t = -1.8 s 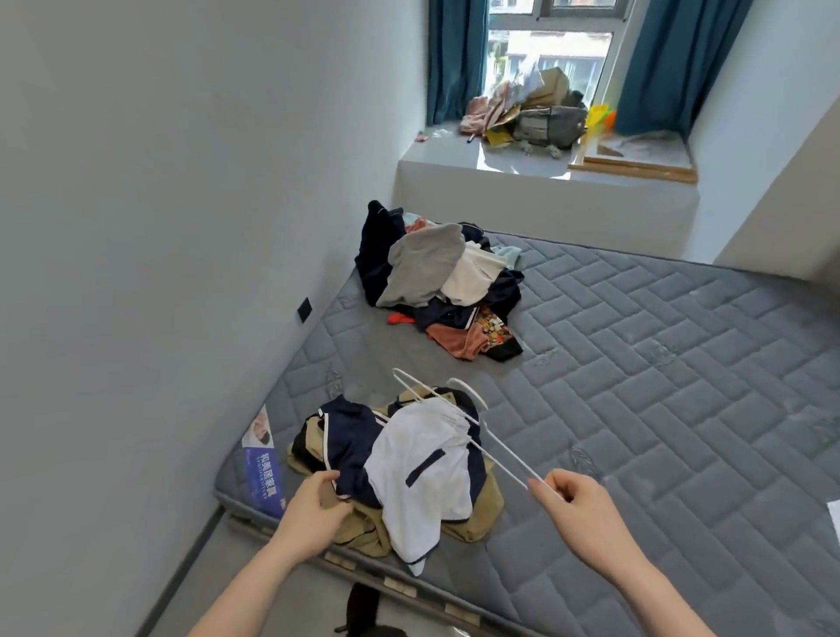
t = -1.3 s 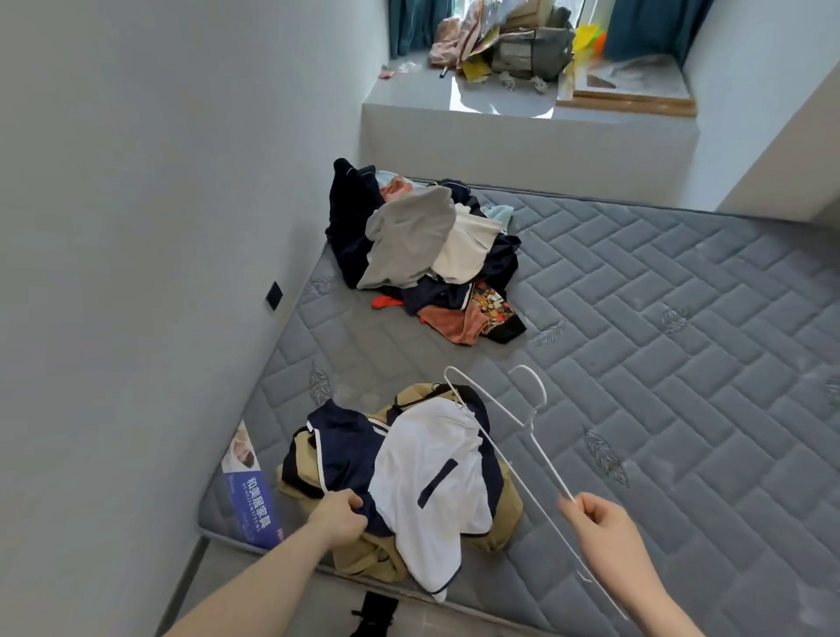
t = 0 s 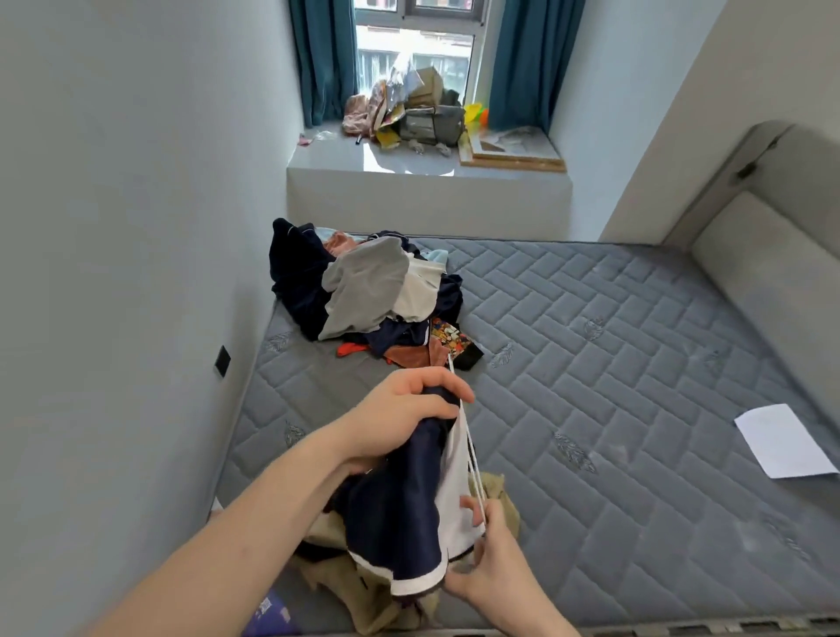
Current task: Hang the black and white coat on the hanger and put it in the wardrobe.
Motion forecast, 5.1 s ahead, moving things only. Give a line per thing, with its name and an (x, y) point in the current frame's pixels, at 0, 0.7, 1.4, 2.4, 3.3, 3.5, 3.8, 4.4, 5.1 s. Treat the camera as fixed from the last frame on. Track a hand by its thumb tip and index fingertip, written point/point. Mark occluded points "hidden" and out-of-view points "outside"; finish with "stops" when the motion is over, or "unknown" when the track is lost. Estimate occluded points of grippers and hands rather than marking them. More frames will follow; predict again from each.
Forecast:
white wire hanger: (470, 453) (534, 346) (531, 316) (491, 327) (572, 381) (533, 382) (491, 396) (471, 404) (446, 416)
black and white coat: (407, 506) (404, 451) (470, 479) (386, 472) (422, 452) (368, 456) (363, 461) (361, 462) (378, 462)
left hand: (452, 412)/(470, 405) (345, 354)/(370, 343) (457, 549)/(435, 501) (456, 394)/(452, 390) (339, 334)/(352, 348) (358, 328)/(356, 342) (350, 335)/(342, 340) (345, 328)/(325, 341) (376, 317)/(379, 333)
right hand: (432, 579)/(458, 519) (521, 435)/(547, 447) (515, 358)/(537, 388) (460, 431)/(502, 429) (568, 428)/(585, 466) (568, 421)/(579, 471) (551, 438)/(575, 496) (538, 443)/(562, 508) (501, 454)/(515, 502)

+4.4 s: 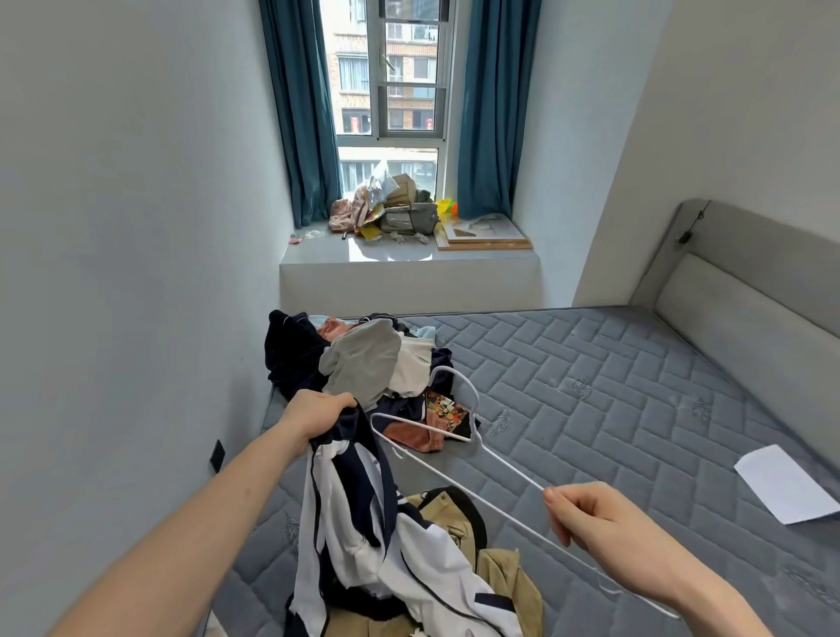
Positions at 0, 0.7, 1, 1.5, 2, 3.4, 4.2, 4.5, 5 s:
white wire hanger: (478, 457) (457, 472) (471, 449) (493, 434) (523, 431) (522, 339) (486, 309) (488, 227) (537, 195)
black and white coat: (374, 541) (393, 539) (408, 519) (415, 523) (458, 482) (406, 440) (492, 400) (489, 404) (480, 401)
left hand: (355, 403)/(338, 416) (384, 390)/(387, 404) (405, 363)/(413, 389) (448, 383)/(445, 414) (457, 387)/(462, 332) (411, 288)/(381, 300) (401, 310)/(391, 335) (404, 294)/(397, 313) (447, 273)/(440, 290)
right hand: (541, 486)/(571, 545) (511, 503)/(530, 549) (506, 492)/(525, 539) (527, 484)/(553, 532) (566, 475)/(592, 532) (544, 470)/(531, 471) (634, 182)/(633, 200) (519, 263)/(527, 289) (482, 368)/(492, 377)

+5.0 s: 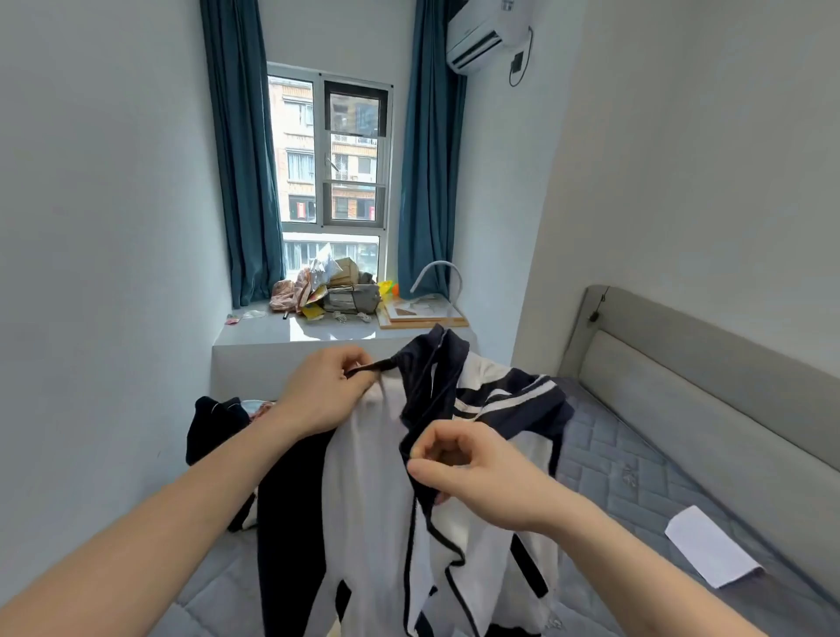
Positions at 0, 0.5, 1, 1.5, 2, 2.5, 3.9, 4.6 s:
white wire hanger: (450, 302) (439, 315) (451, 303) (445, 301) (467, 307) (454, 306) outside hidden
black and white coat: (407, 493) (395, 482) (426, 493) (432, 493) (426, 495) (423, 479) outside hidden
left hand: (377, 368)/(371, 384) (359, 363)/(361, 366) (369, 354)/(375, 358) (376, 358)/(378, 365) (389, 367)/(391, 374) (371, 357)/(376, 358) outside unknown
right hand: (405, 461)/(415, 469) (550, 401)/(553, 364) (486, 393)/(497, 397) (480, 386)/(495, 400) (450, 423)/(441, 431) (542, 388)/(545, 408) unknown

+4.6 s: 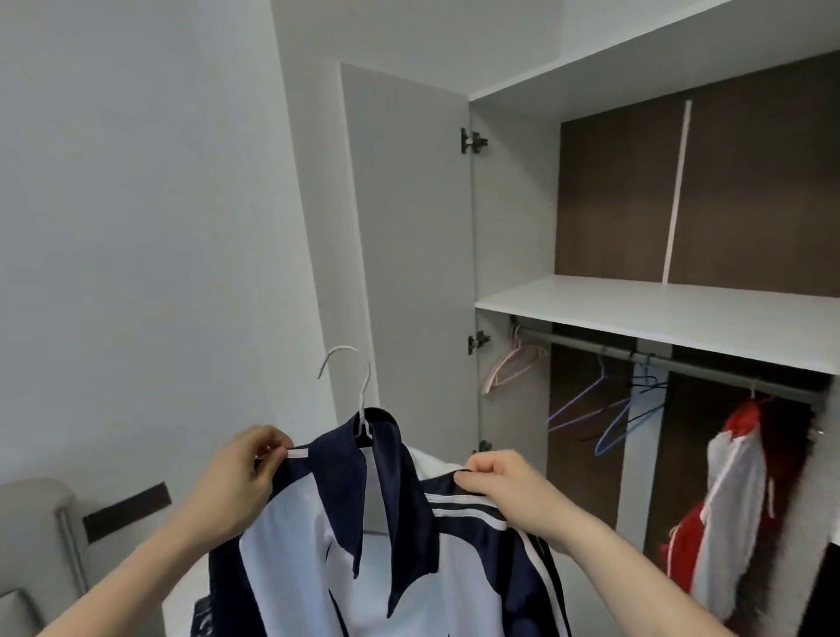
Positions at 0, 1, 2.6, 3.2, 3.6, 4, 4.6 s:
white wire hanger: (364, 410) (592, 349) hidden (695, 361) (701, 380) stops
black and white coat: (381, 545) (565, 371) (633, 420) (627, 400) (636, 427) (633, 396) (633, 396)
left hand: (278, 452)/(290, 459) (532, 334)/(538, 326) (566, 329)/(576, 308) (568, 330)/(577, 309) (575, 325)/(576, 314) (580, 323)/(575, 315) (575, 319)/(575, 313)
right hand: (452, 477)/(479, 499) (635, 426)/(647, 433) (709, 468)/(704, 468) (700, 413)/(695, 419) (699, 432)/(696, 442) (674, 442)/(684, 427) (590, 410)/(589, 418)

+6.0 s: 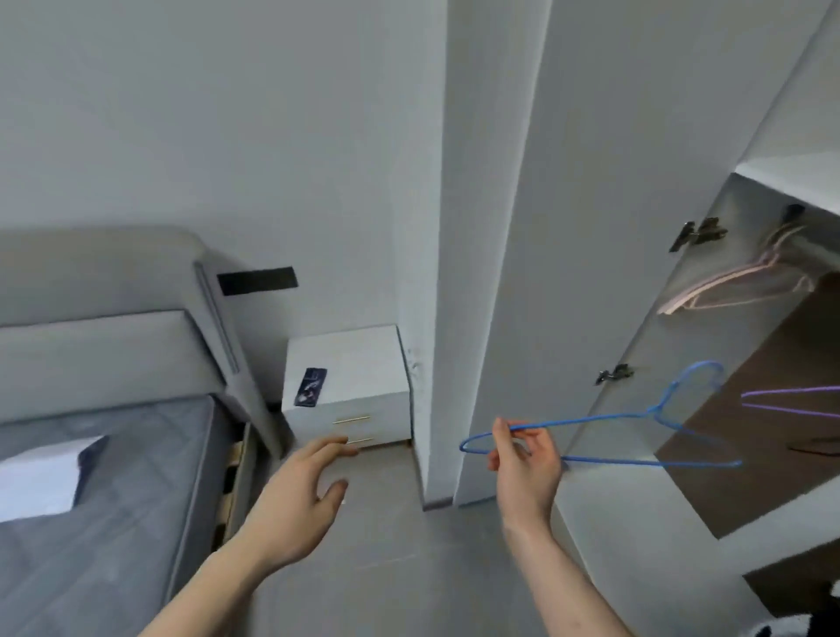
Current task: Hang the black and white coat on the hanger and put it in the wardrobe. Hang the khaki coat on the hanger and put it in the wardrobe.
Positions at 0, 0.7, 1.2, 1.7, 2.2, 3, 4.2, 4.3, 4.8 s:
blue hanger: (637, 431) outside outside hidden hidden hidden hidden hidden hidden
left hand: (342, 485)/(360, 457) outside unknown
right hand: (500, 422)/(506, 432) outside outside outside unknown

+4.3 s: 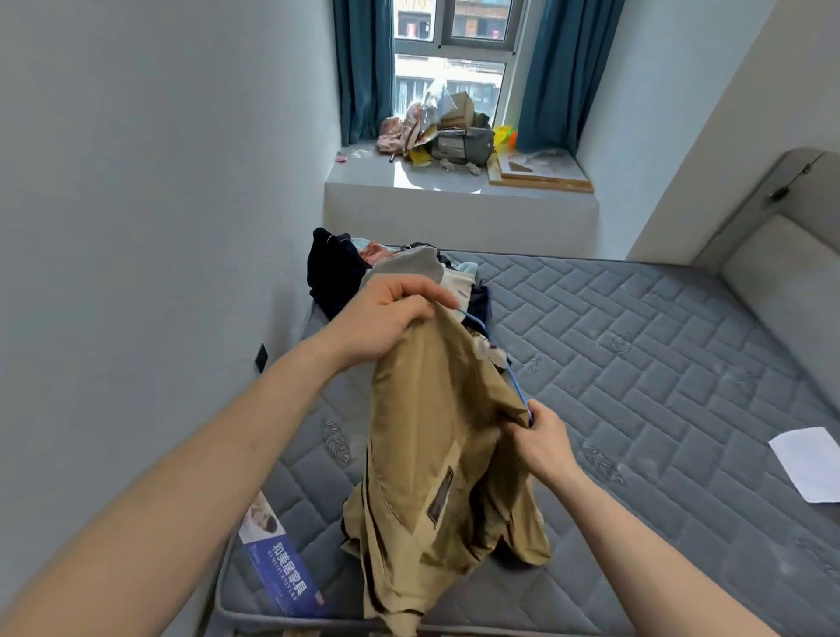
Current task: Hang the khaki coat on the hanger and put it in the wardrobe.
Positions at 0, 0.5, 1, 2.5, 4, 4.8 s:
blue hanger: (509, 374) (524, 251) (636, 267) (686, 417) (620, 331) (610, 293)
khaki coat: (440, 460) (482, 451) (488, 444) (468, 454) (466, 439) (468, 447)
left hand: (426, 305)/(457, 305) (456, 541)/(456, 505) (392, 474)/(394, 475) (426, 346)/(421, 363) (454, 288)/(409, 302) (402, 350)/(388, 359)
right hand: (509, 427)/(511, 427) (520, 348)/(549, 353) (585, 310)/(610, 322) (617, 445)/(644, 456) (590, 433)/(624, 415) (595, 380)/(624, 382)

